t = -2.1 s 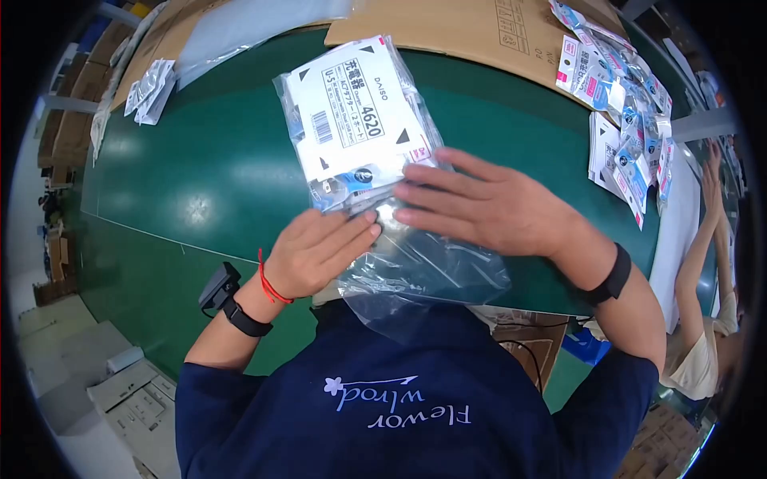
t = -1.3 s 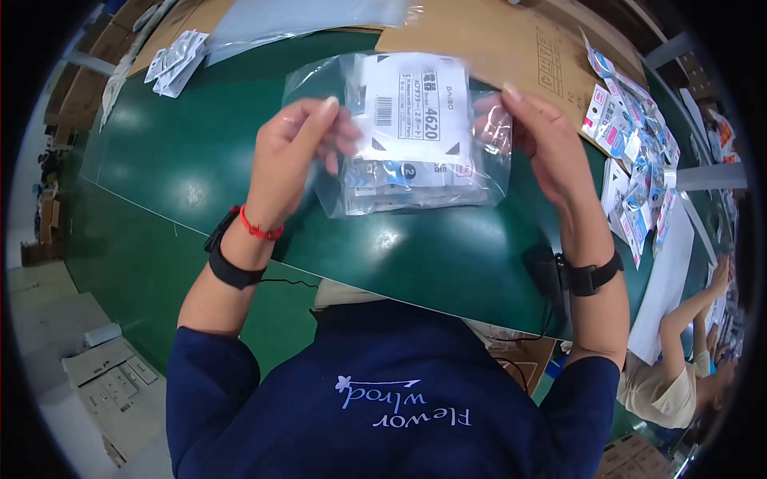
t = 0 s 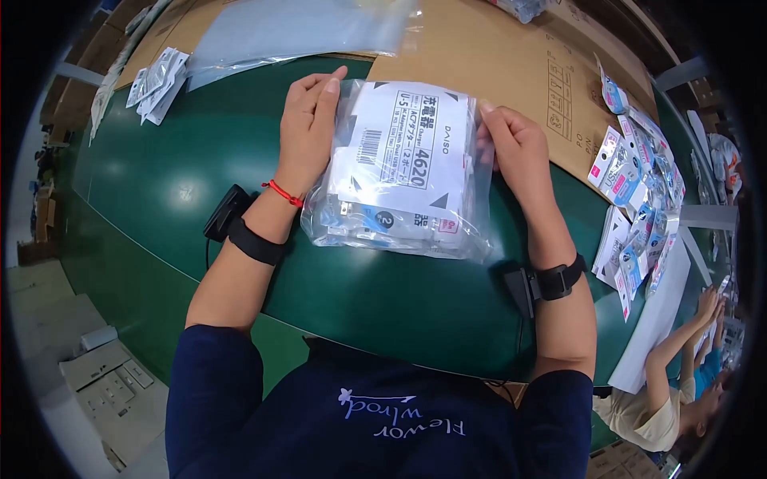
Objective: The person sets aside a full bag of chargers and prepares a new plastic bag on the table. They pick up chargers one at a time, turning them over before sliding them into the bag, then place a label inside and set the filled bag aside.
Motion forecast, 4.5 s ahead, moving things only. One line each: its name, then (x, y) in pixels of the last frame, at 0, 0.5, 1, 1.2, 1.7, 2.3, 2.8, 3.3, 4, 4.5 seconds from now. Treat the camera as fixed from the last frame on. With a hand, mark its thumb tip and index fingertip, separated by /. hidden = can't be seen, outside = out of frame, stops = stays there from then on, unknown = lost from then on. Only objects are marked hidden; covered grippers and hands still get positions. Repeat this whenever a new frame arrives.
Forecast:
full bag of chargers with white label: (401, 168) (405, 165) (416, 158) (413, 163) (406, 168) (391, 161) (414, 156) (411, 137) outside outside
left hand: (337, 83)/(341, 66) (350, 97)/(340, 74) (323, 88)/(331, 79) (331, 92)/(349, 91) (329, 83)/(352, 98) (331, 97)/(352, 130) (358, 121)/(402, 131) (340, 101)/(389, 91) outside outside
right hand: (486, 104)/(481, 137) (477, 116)/(488, 129) (493, 110)/(496, 108) (427, 118)/(429, 90) (418, 128)/(419, 99) (511, 194)/(476, 167) (515, 195)/(477, 144) (491, 185)/(467, 152) (465, 213)/(442, 184) (472, 215)/(450, 189)

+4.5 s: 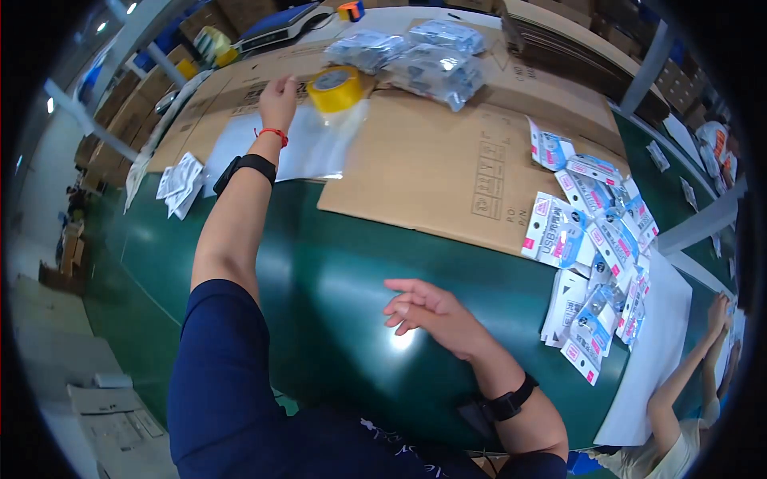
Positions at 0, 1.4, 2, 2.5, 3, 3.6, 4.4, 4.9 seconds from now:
clear plastic bag: hidden (289, 140) (284, 142) (336, 303) (333, 282) (352, 286) (360, 283) (364, 285)
left hand: (297, 82)/(286, 72) (287, 98)/(296, 103) (284, 129)/(290, 125) (378, 295)/(387, 270) (313, 236)/(299, 198) (330, 243)/(313, 207) (309, 139)/(291, 125) (321, 109)/(311, 84)
right hand: (398, 308)/(385, 287) (394, 307)/(379, 290) (397, 305)/(383, 288) (382, 341)/(373, 300) (398, 328)/(388, 290) (425, 297)/(423, 265) (431, 298)/(431, 263) (431, 300)/(431, 266)

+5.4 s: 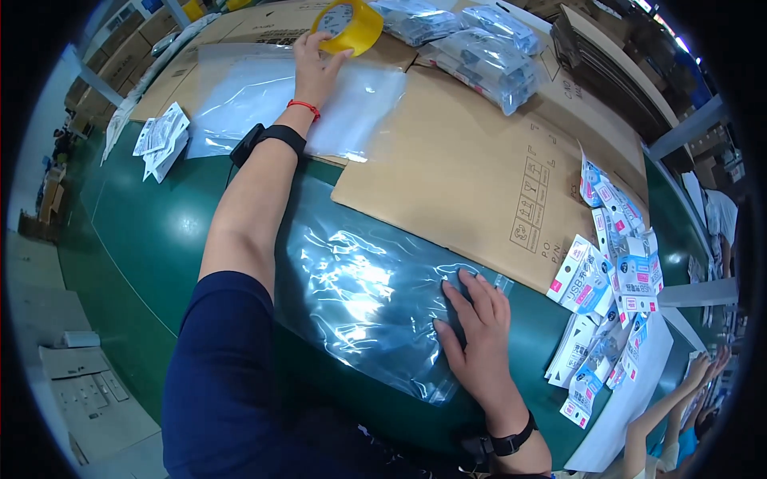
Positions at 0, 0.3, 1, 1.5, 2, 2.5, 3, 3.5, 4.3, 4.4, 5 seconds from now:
clear plastic bag: (378, 287) (379, 288) (383, 291) (363, 279) (386, 271) (376, 266) (364, 262) (359, 265) stops
yellow tape roll: (348, 25) (352, 42) (351, 54) stops
packaged USB charger: (581, 278) (581, 278) (581, 278) (581, 278) (581, 278) (561, 265) (525, 260) (471, 274) (430, 250) (435, 259) (418, 306)
packaged USB charger: hidden hidden hidden hidden hidden (523, 195) (523, 195) (523, 195) (502, 171) (502, 178) (454, 252)
left hand: (350, 55)/(331, 36) (350, 58)/(333, 40) (337, 43)/(325, 32) (377, 273)/(401, 231) (385, 331)/(418, 282) (430, 369)/(465, 336) (432, 373)/(459, 339) (434, 337)/(456, 290) (405, 258)/(431, 250) (410, 259)/(434, 253) (418, 282)/(447, 270)

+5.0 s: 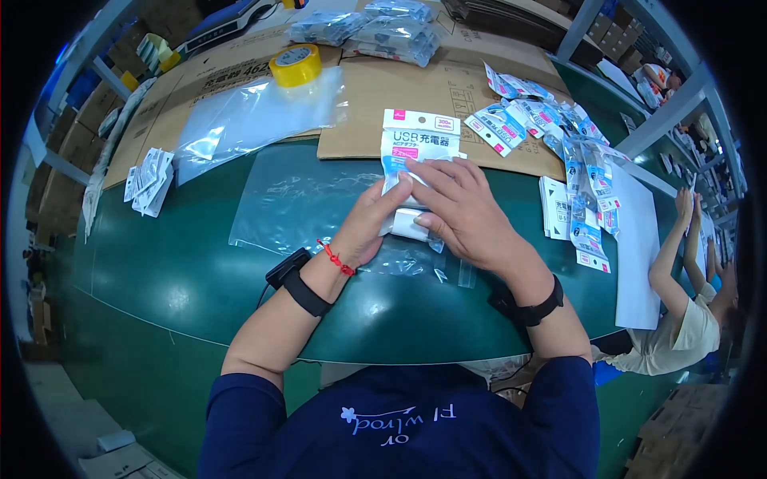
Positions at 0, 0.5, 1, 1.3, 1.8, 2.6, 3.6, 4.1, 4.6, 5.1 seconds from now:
clear plastic bag: (348, 216) (348, 216) (348, 216) (348, 216) (348, 216) (348, 216) (357, 213) (383, 227) (393, 245) (426, 248)
packaged USB charger: (413, 216) (423, 173) (398, 199) (403, 194) (404, 191) (387, 193) hidden hidden hidden hidden
packaged USB charger: (421, 156) (429, 160) (389, 231) (402, 225) (408, 223) (392, 229) hidden hidden hidden hidden
packaged USB charger: (496, 127) (496, 127) (496, 127) (496, 127) (465, 119) (407, 189) (523, 188) (486, 273) (425, 263) (421, 247)
left hand: (404, 177)/(422, 173) (405, 188)/(399, 161) (381, 178)/(405, 161) (386, 185)/(392, 159) (390, 181)/(391, 158) (366, 159)/(391, 143) (440, 202)/(429, 199) (447, 234)/(445, 228) (509, 293)/(510, 285) (479, 372)/(492, 360)
right hand: (427, 218)/(411, 173) (447, 201)/(430, 167) (437, 247)/(395, 227) (484, 160)/(492, 132) (487, 137)/(477, 116) (440, 234)/(419, 193) (534, 169)/(524, 164) (478, 251)/(471, 237) (444, 264)/(432, 243) (432, 218)/(420, 215)

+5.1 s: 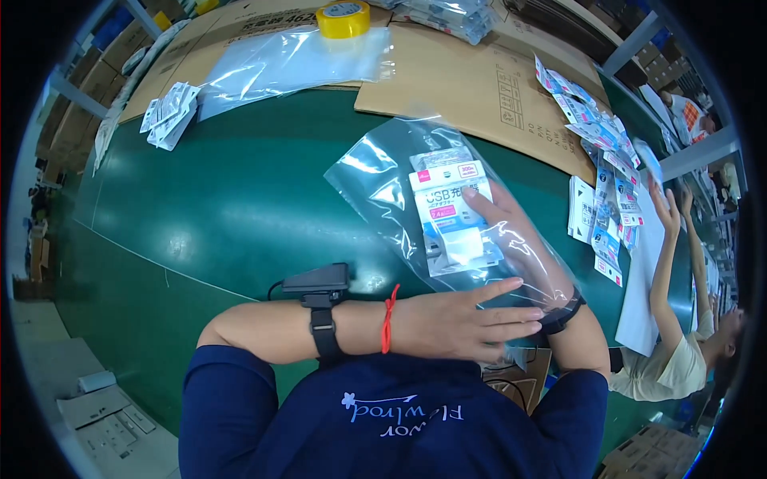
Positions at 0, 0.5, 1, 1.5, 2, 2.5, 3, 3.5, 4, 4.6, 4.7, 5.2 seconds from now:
clear plastic bag: (449, 222) (436, 207) (455, 223) (436, 227) (429, 230) (439, 230) (451, 228) (456, 227) (452, 230) (451, 231) (451, 231) (444, 230)
packaged USB charger: (453, 216) (443, 204) (422, 191) (381, 185) (378, 183) (397, 184) (393, 190) (393, 179) (394, 185) stops
left hand: (485, 357)/(500, 347) (504, 336)/(512, 323) (501, 376)/(509, 362) (487, 383)/(510, 371) (517, 318)/(542, 268) (410, 157)/(412, 124) (385, 156)/(390, 142) (388, 155)/(380, 132) (392, 154)/(381, 140) (368, 127)/(376, 124) (370, 128)/(377, 128) (366, 124)/(381, 129)
right hand: (466, 190)/(452, 186) (455, 181)/(443, 174) (448, 204)/(444, 191) (407, 194)/(410, 180) (422, 184)/(417, 189) (439, 184)/(432, 188) (439, 178)/(432, 179) (439, 177)/(431, 183) (427, 189)/(417, 195) (442, 180)/(433, 175) (442, 185)/(434, 185) (423, 194)/(416, 206)

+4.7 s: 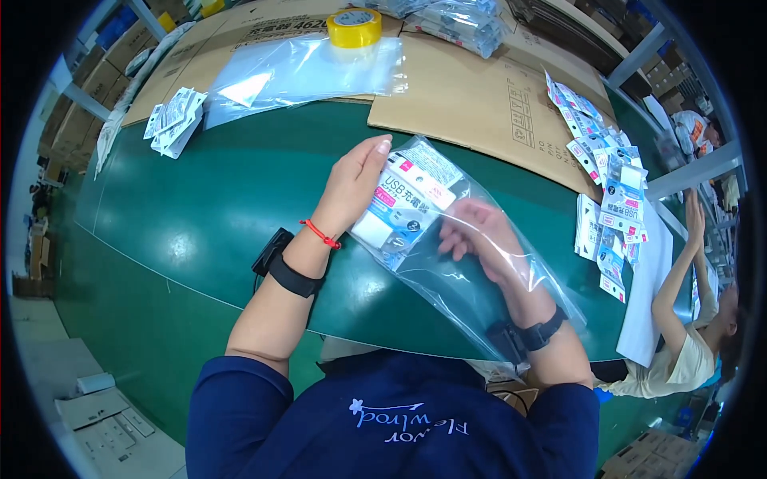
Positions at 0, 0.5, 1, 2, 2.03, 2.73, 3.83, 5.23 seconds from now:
clear plastic bag: (461, 249) (455, 248) (451, 249) (458, 251) (458, 251) (458, 251) (458, 251) (444, 241)
packaged USB charger: (401, 204) (402, 203) (400, 192) (384, 193) stops
bunch of packaged USB chargers: (623, 198) (623, 198) (623, 198) (623, 198) (623, 198) (559, 252) (545, 271) (582, 306)
left hand: (383, 144)/(388, 143) (378, 140)/(392, 144) (441, 229)/(447, 186) (454, 276)/(474, 224) (462, 289)/(484, 240) (498, 254)/(517, 212) (496, 269)/(498, 227) (519, 299)/(515, 293)
right hand: (454, 204)/(445, 203) (435, 213)/(427, 224) (449, 223)/(444, 209) (589, 272)/(590, 254) (595, 262)/(601, 244) (558, 260)/(573, 221) (577, 275)/(562, 236) (598, 290)/(593, 273)

